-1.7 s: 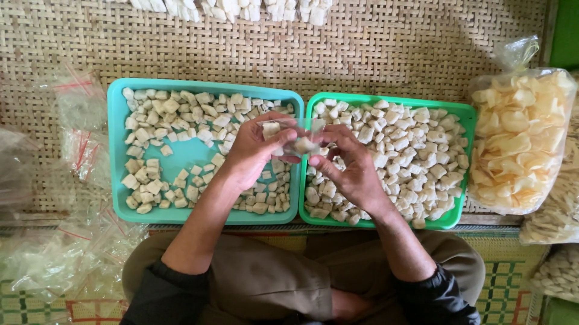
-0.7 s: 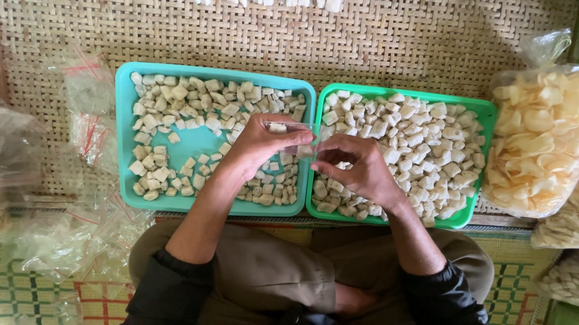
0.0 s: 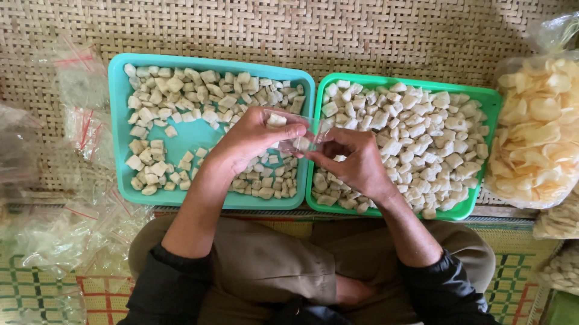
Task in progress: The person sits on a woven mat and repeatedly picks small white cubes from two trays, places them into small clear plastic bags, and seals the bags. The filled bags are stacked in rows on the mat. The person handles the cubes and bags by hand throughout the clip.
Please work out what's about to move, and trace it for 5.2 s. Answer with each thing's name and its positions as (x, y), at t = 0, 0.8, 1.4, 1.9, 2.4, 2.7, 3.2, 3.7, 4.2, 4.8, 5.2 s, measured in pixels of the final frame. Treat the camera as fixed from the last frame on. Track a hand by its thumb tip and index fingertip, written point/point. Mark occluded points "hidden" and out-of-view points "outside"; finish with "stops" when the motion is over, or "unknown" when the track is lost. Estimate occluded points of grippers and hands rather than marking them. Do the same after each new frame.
small clear zip bag with red stripe: (292, 132) (292, 130) (266, 101) (269, 101) (273, 101) (278, 104) (308, 122) (306, 126) (301, 125) (279, 104) (255, 91)
small white cube: (301, 143) (284, 139) (258, 113) (263, 115) (265, 115) (269, 117) (299, 134) hidden hidden hidden hidden
small white cube: hidden hidden hidden hidden hidden (321, 132) (340, 118) (317, 122) (299, 122) (271, 103) (247, 94)
left hand: (306, 132)/(308, 126) (306, 118)/(311, 119) (244, 72)/(265, 84) (241, 65)/(277, 79) (243, 63)/(280, 78) (253, 66)/(285, 82) (311, 104)/(322, 110) (326, 132)/(327, 113) (320, 131)/(321, 108) (265, 80)/(285, 78) (243, 79)/(257, 73)
right hand: (311, 157)/(318, 146) (311, 172)/(299, 135) (273, 170)/(261, 166) (278, 149)/(274, 146) (264, 145)/(261, 135) (325, 132)/(321, 125) (350, 127)/(346, 122) (332, 128)/(331, 125) (329, 140)/(308, 122) (338, 134)/(327, 117) (285, 152)/(285, 143)

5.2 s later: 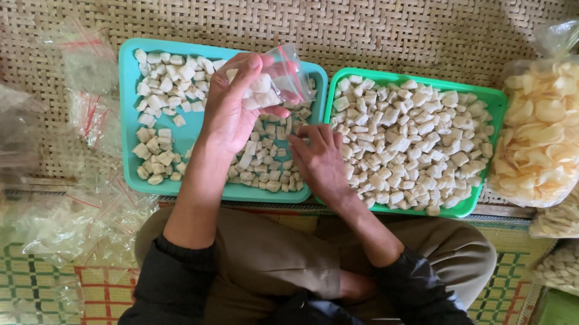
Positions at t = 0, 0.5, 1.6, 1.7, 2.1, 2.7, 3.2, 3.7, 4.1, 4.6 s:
small clear zip bag with red stripe: (271, 79) (274, 85) (313, 131) (311, 131) (303, 155) (301, 157) (300, 130) (280, 103) (263, 88) (263, 91)
left hand: (260, 66)/(273, 61) (249, 59)/(281, 65) (330, 130)/(337, 114) (327, 121)/(334, 115) (317, 144)/(319, 136) (320, 147)/(320, 146) (311, 115)/(308, 104) (301, 114)/(304, 90) (281, 89)/(281, 63) (282, 92)/(280, 59)
right hand: (291, 145)/(291, 136) (284, 128)/(288, 119) (337, 124)/(341, 117) (339, 125)/(343, 120) (324, 139)/(323, 138) (315, 143)/(329, 138) (322, 137)/(330, 118) (336, 119)/(343, 91) (293, 162)/(277, 158) (286, 158)/(282, 150)

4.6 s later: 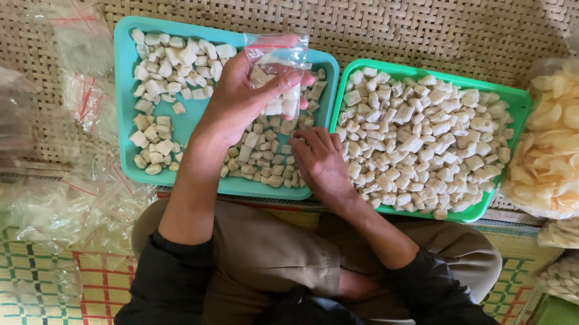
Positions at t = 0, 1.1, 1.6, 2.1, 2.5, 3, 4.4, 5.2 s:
small clear zip bag with red stripe: (277, 76) (316, 127) (320, 139) (314, 148) (310, 149) (307, 148) (280, 84) (314, 131)
small white cube: hidden (348, 117) (332, 132) (329, 140) (324, 146) (319, 148) hidden hidden
left hand: (299, 78)/(298, 40) (318, 85)/(350, 108) (328, 100)/(353, 118) (333, 125)/(345, 128) (324, 123)/(315, 141) (324, 114)/(325, 132) (254, 37)/(304, 49) (316, 97)/(339, 131)
right hand: (295, 148)/(292, 140) (348, 126)/(360, 120) (333, 155)/(334, 127) (330, 161)/(327, 130) (332, 158)/(325, 141) (327, 159)/(321, 140) (299, 153)/(279, 140) (337, 123)/(349, 112)

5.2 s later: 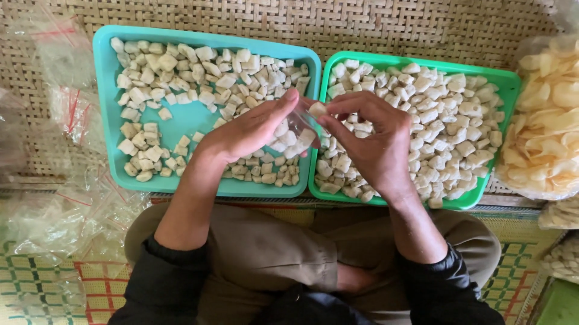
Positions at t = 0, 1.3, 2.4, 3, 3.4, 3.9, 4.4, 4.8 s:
small clear zip bag with red stripe: (294, 129) (291, 132) (300, 133) (296, 134) (296, 137) (295, 137) (295, 124) (259, 85)
small white cube: (318, 110) (299, 133) (308, 135) hidden hidden hidden hidden hidden
left hand: (291, 95)/(322, 127) (302, 103)/(318, 105) (300, 113)/(304, 129) (301, 109)/(303, 129) (301, 106)/(302, 129) (302, 100)/(316, 103) (308, 138)/(314, 101) (267, 86)/(275, 54)
right hand: (317, 120)/(328, 107) (306, 147)/(306, 125) (311, 143)/(314, 114) (306, 142)/(303, 115) (305, 130)/(308, 127) (303, 129)/(308, 132) (317, 122)/(307, 123) (330, 99)/(328, 95)

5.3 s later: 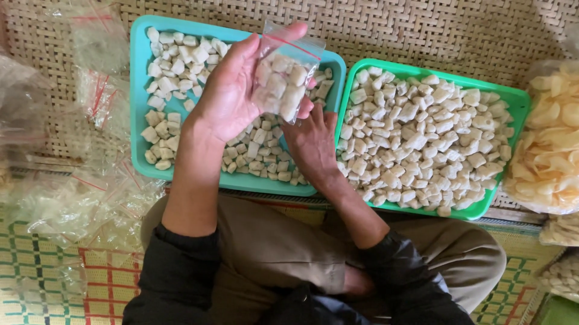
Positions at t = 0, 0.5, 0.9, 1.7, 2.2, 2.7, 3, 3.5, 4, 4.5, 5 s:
small clear zip bag with red stripe: (285, 74) (287, 95) (303, 109) (296, 126) (313, 117) (323, 108) (328, 106) (334, 105) (338, 106) (367, 106) (419, 84)
small white cube: hidden (345, 103) (334, 92) (310, 119) (313, 111) (311, 98) (314, 92) hidden hidden hidden hidden
left hand: (256, 39)/(304, 30) (282, 57)/(327, 48) (307, 80)/(339, 67) (319, 89)/(347, 91) (331, 127)/(338, 102) (331, 116)/(337, 100) (327, 108)/(331, 107) (331, 97)/(322, 114) (324, 95)/(326, 110) (333, 98)/(345, 88) (321, 72)/(324, 52)
right hand: (295, 122)/(286, 109) (348, 113)/(351, 95) (337, 96)/(341, 86) (332, 115)/(325, 109) (329, 118)/(330, 108) (336, 111)/(348, 91) (342, 106)/(355, 87) (336, 106)/(342, 100) (337, 102)/(340, 99) (340, 106)/(340, 102) (398, 80)/(390, 77)

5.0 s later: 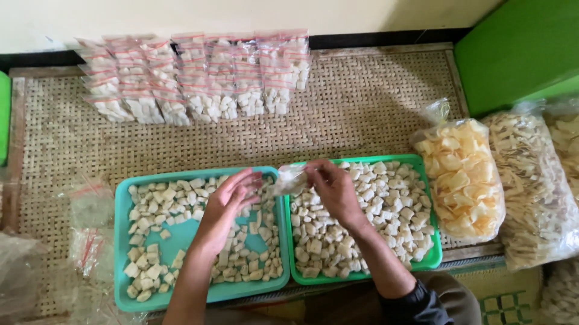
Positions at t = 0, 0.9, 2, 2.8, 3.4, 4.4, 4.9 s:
small clear zip bag with red stripe: (291, 180) (309, 88) (312, 97) (295, 89) stops
left hand: (245, 184)/(251, 169) (219, 196)/(246, 191) (225, 198)/(249, 191) (249, 203)/(249, 197) (171, 218)/(167, 209) (100, 270)/(78, 264) (84, 270)/(82, 268)
right hand: (308, 172)/(304, 171) (304, 89)/(311, 84) (303, 105)/(324, 75) (266, 257)/(259, 246) (259, 257)/(254, 252) (257, 255)/(256, 255) (254, 260)/(252, 254)

